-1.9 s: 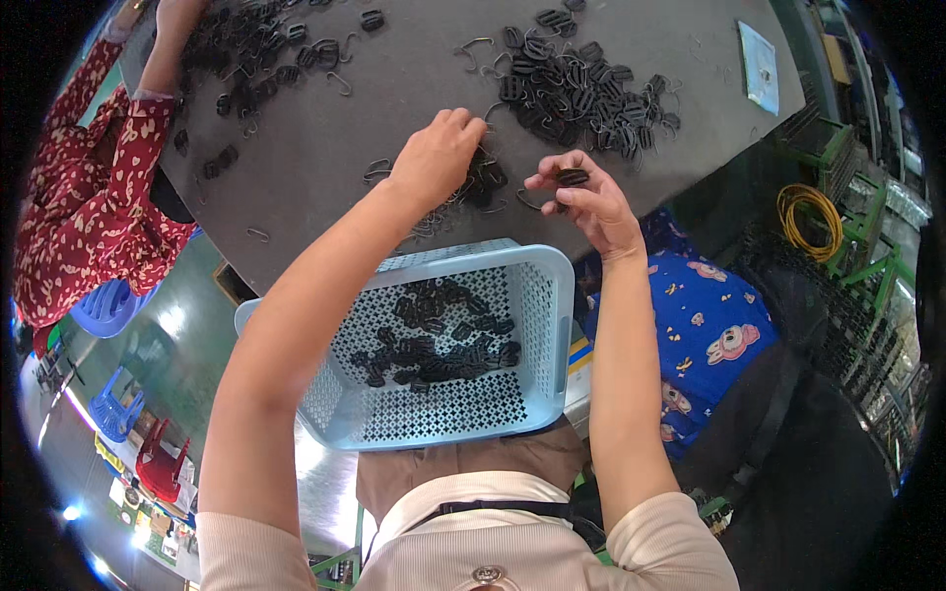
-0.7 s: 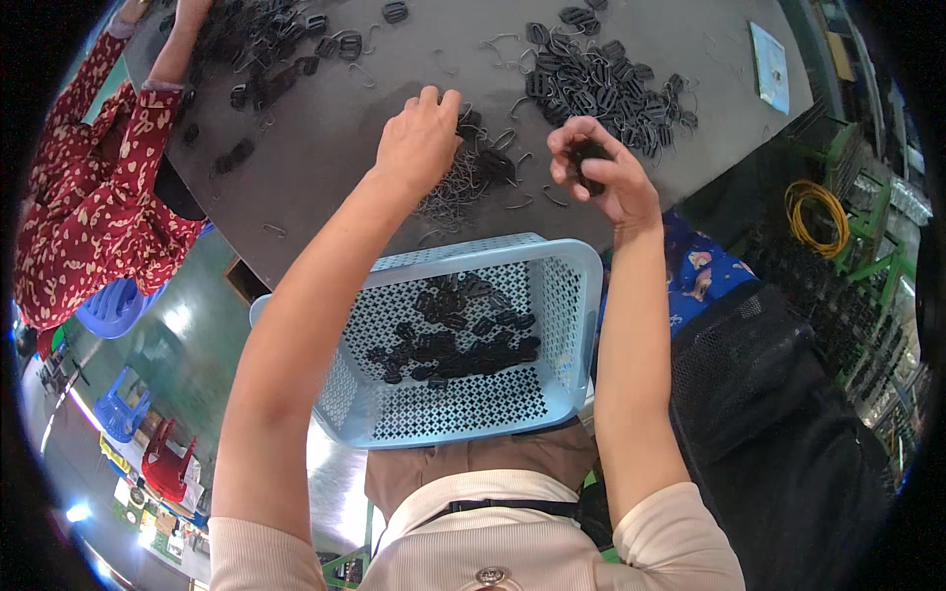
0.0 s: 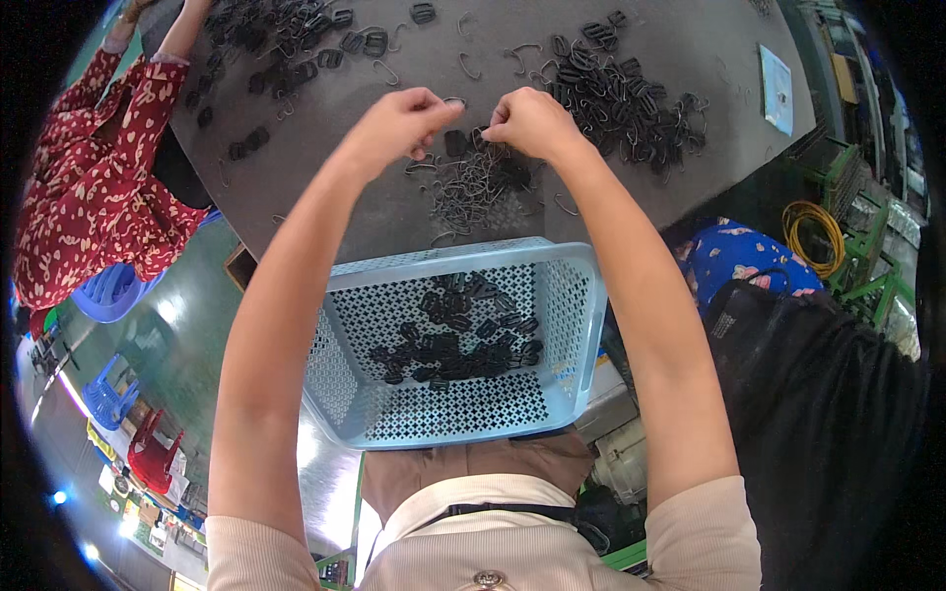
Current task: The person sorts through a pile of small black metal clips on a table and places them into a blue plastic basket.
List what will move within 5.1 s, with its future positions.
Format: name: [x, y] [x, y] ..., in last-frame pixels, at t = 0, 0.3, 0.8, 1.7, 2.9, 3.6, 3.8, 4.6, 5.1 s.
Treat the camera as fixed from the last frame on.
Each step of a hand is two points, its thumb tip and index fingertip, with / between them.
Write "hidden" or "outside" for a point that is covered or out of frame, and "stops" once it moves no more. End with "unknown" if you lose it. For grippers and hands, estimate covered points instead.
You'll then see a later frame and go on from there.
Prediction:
handful of black clips: hidden hidden hidden [580, 156] [635, 238] hidden hidden hidden hidden
black metal clip: hidden hidden hidden hidden [462, 150] [361, 120] hidden hidden hidden
bunch of black clips with wire hooks: [594, 86] [594, 86] [594, 86] [594, 86] [594, 86] [594, 86] [594, 86] [594, 86] [571, 60]
left hand: [455, 113]/[446, 116] [449, 146]/[437, 132] [454, 160]/[438, 145] [498, 170]/[484, 164] [463, 224]/[442, 223] [376, 137]/[365, 128] [398, 227]/[386, 215] [520, 120]/[530, 70] [535, 72]/[551, 34]
right hand: [488, 139]/[503, 128] [532, 135]/[544, 135] [530, 204]/[531, 179] [556, 170]/[556, 150] [595, 260]/[593, 246] [431, 197]/[414, 186] [438, 189]/[427, 178] [591, 167]/[587, 159] [579, 85]/[589, 46]

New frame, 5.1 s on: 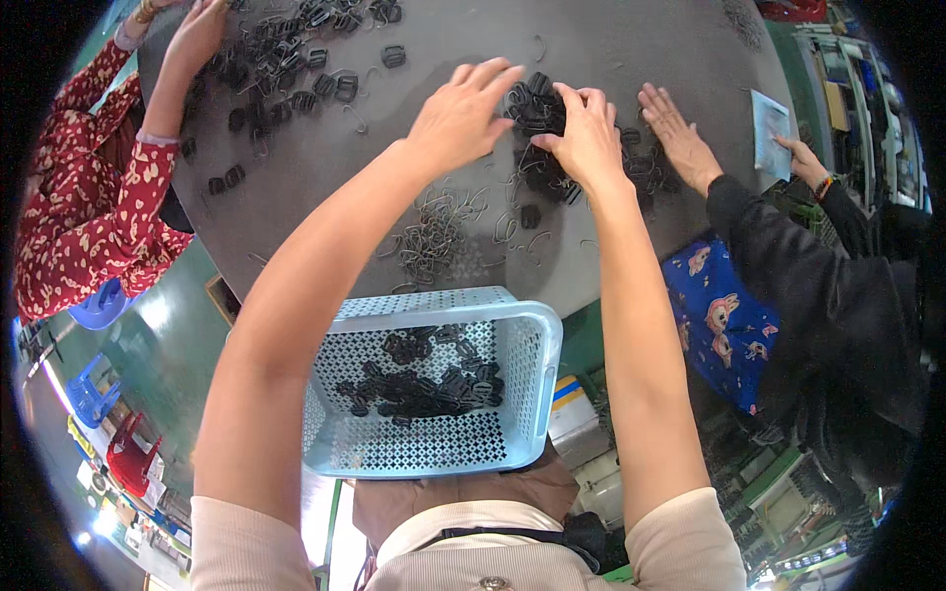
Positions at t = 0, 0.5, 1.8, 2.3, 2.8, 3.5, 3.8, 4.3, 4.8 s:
bunch of black clips with wire hooks: [537, 111] [499, 198] stops
handful of black clips: hidden hidden [510, 105] hidden hidden hidden hidden [381, 129] [420, 131]
handful of black clips: hidden [551, 162] [611, 122] [624, 161] hidden hidden hidden hidden [585, 203]
left hand: [501, 121]/[519, 83] [466, 145]/[470, 132] [514, 100]/[508, 107] [523, 128]/[508, 125] [525, 154]/[509, 148] [447, 147]/[434, 141] [428, 139]/[418, 138] [394, 93]/[409, 98] [433, 135]/[418, 132]
right hand: [547, 134]/[559, 92] [539, 170]/[547, 158] [579, 123]/[592, 126] [641, 142]/[624, 138] [522, 72]/[548, 69] [555, 146]/[561, 141] [539, 173]/[550, 171] [572, 178]/[572, 183] [601, 173]/[587, 170]

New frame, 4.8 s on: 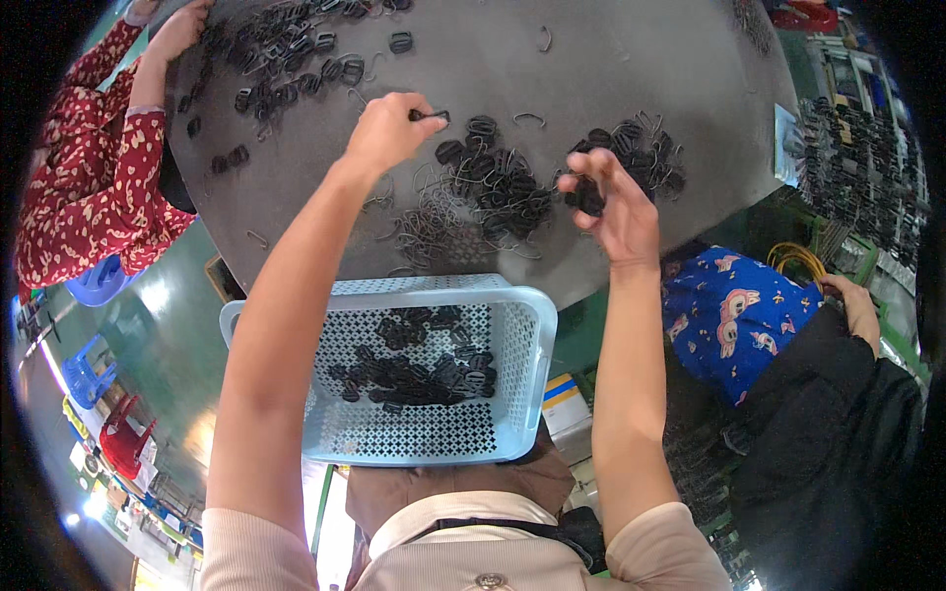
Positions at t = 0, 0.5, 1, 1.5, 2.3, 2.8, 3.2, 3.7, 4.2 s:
bunch of black clips with wire hooks: [498, 183] [498, 183] [498, 183] [546, 187] [482, 164] stops
handful of black clips: [426, 117] [396, 130] [409, 377] hidden hidden hidden hidden hidden hidden
handful of black clips: [587, 194] [450, 143] [464, 392] hidden hidden hidden hidden hidden hidden
left hand: [439, 122]/[424, 118] [395, 123]/[388, 136] [422, 386]/[428, 365] [523, 201]/[541, 176] [471, 140]/[439, 145] [457, 110]/[450, 82] [450, 110]/[441, 115] [425, 129]/[425, 131] [393, 102]/[408, 109]
right hand: [603, 164]/[590, 161] [458, 148]/[462, 132] [472, 391]/[468, 370] [550, 202]/[571, 172] [514, 110]/[527, 108] [547, 95]/[535, 96] [517, 137]/[522, 118] [509, 116]/[523, 102] [516, 129]/[518, 125]

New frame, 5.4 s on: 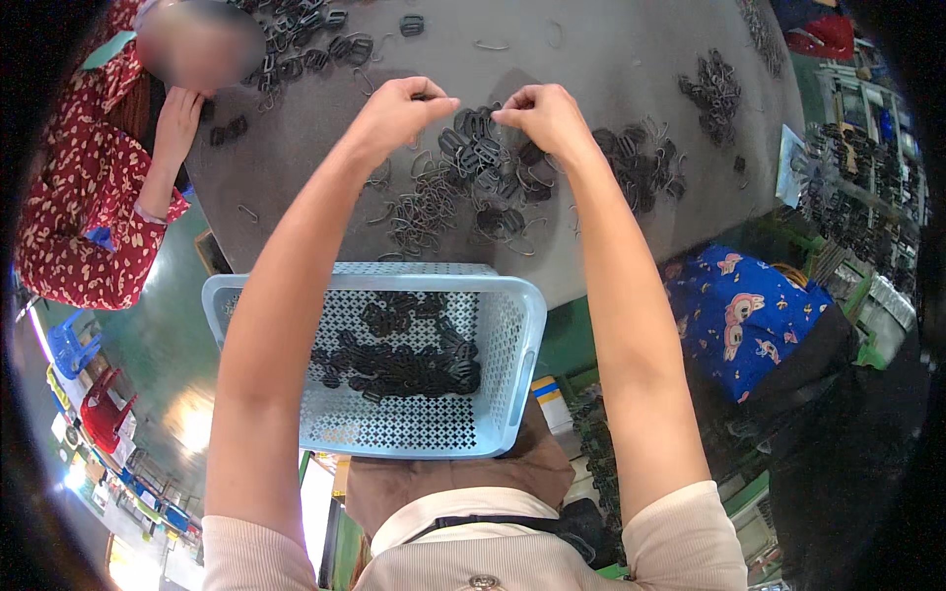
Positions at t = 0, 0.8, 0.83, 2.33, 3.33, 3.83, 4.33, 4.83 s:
left hand: [458, 106]/[444, 107] [433, 117]/[423, 111] [428, 122]/[418, 115] [501, 173]/[490, 163] [460, 153]/[432, 135] [471, 147]/[459, 133] [443, 125]/[430, 135] [441, 151]/[424, 158]
right hand: [493, 120]/[509, 114] [551, 132]/[547, 137] [558, 134]/[551, 139] [560, 153]/[566, 151] [485, 136]/[496, 122] [575, 165]/[560, 158] [503, 161]/[510, 148] [472, 336]/[476, 295]

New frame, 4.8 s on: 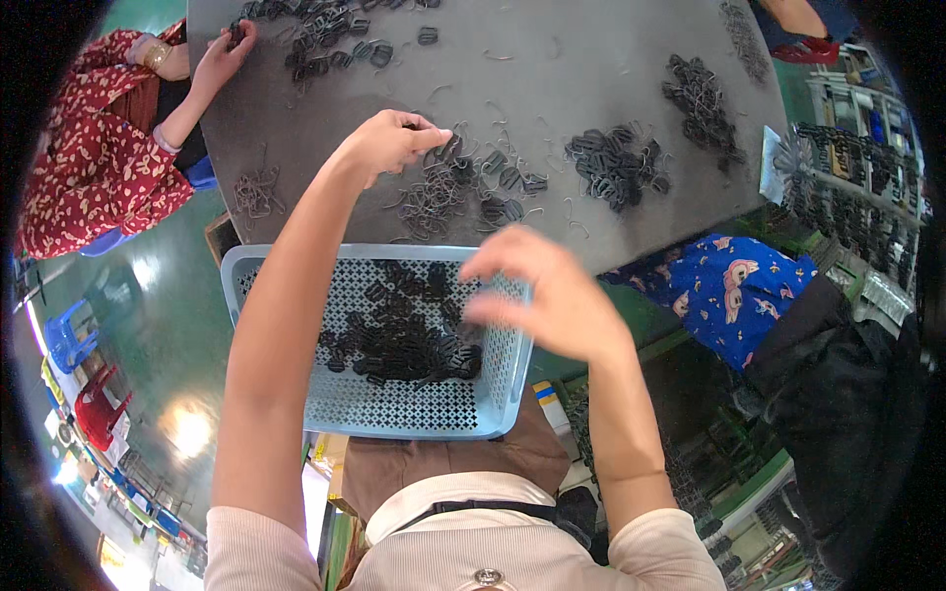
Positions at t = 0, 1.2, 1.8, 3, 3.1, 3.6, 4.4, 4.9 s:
left hand: [454, 135]/[438, 144] [442, 123]/[427, 124] [439, 150]/[432, 159] [482, 143]/[463, 145] [476, 129]/[456, 131] [496, 120]/[482, 94] [492, 214]/[490, 199] [486, 181]/[484, 166]
right hand: [483, 290]/[486, 254] [483, 167]/[482, 149] [553, 150]/[544, 149] [533, 192]/[546, 185] [533, 193]/[544, 188] [558, 180]/[571, 173] [540, 236]/[550, 219] [513, 218]/[526, 210]

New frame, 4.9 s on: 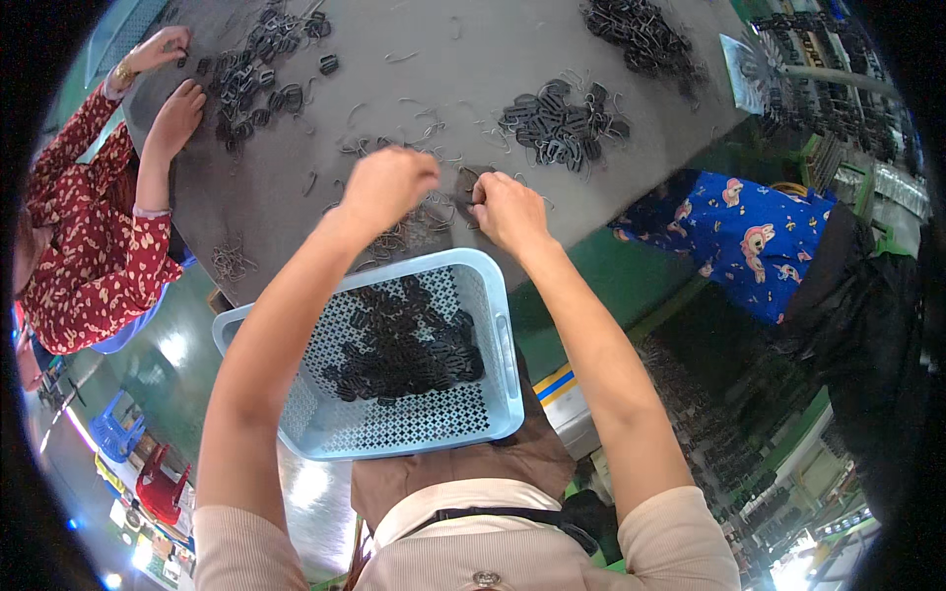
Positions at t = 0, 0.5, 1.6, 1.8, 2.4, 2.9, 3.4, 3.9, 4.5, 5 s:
cluster of black clips with wire hooks: [562, 124] [562, 124] [487, 141] [492, 150] stops
handful of black clips: hidden hidden hidden hidden hidden hidden hidden [388, 108] [406, 111] [454, 127]
black metal clip: hidden hidden hidden hidden [564, 138] [560, 108] [562, 101] [567, 113] [564, 129] hidden
left hand: [429, 183]/[423, 168] [455, 175]/[435, 161] [409, 115]/[408, 141] [424, 120]/[428, 141] [549, 103]/[528, 82] [452, 114]/[436, 121] [395, 143]/[383, 147] [408, 79]/[410, 82] [414, 86]/[418, 95] [461, 132]/[463, 116]
right hand: [474, 210]/[485, 198] [519, 203]/[532, 182] [495, 133]/[498, 112] [532, 115]/[533, 112] [560, 143]/[569, 138] [559, 112]/[560, 98] [557, 94]/[552, 89] [546, 89]/[545, 90] [536, 111]/[533, 104] [518, 139]/[529, 139]

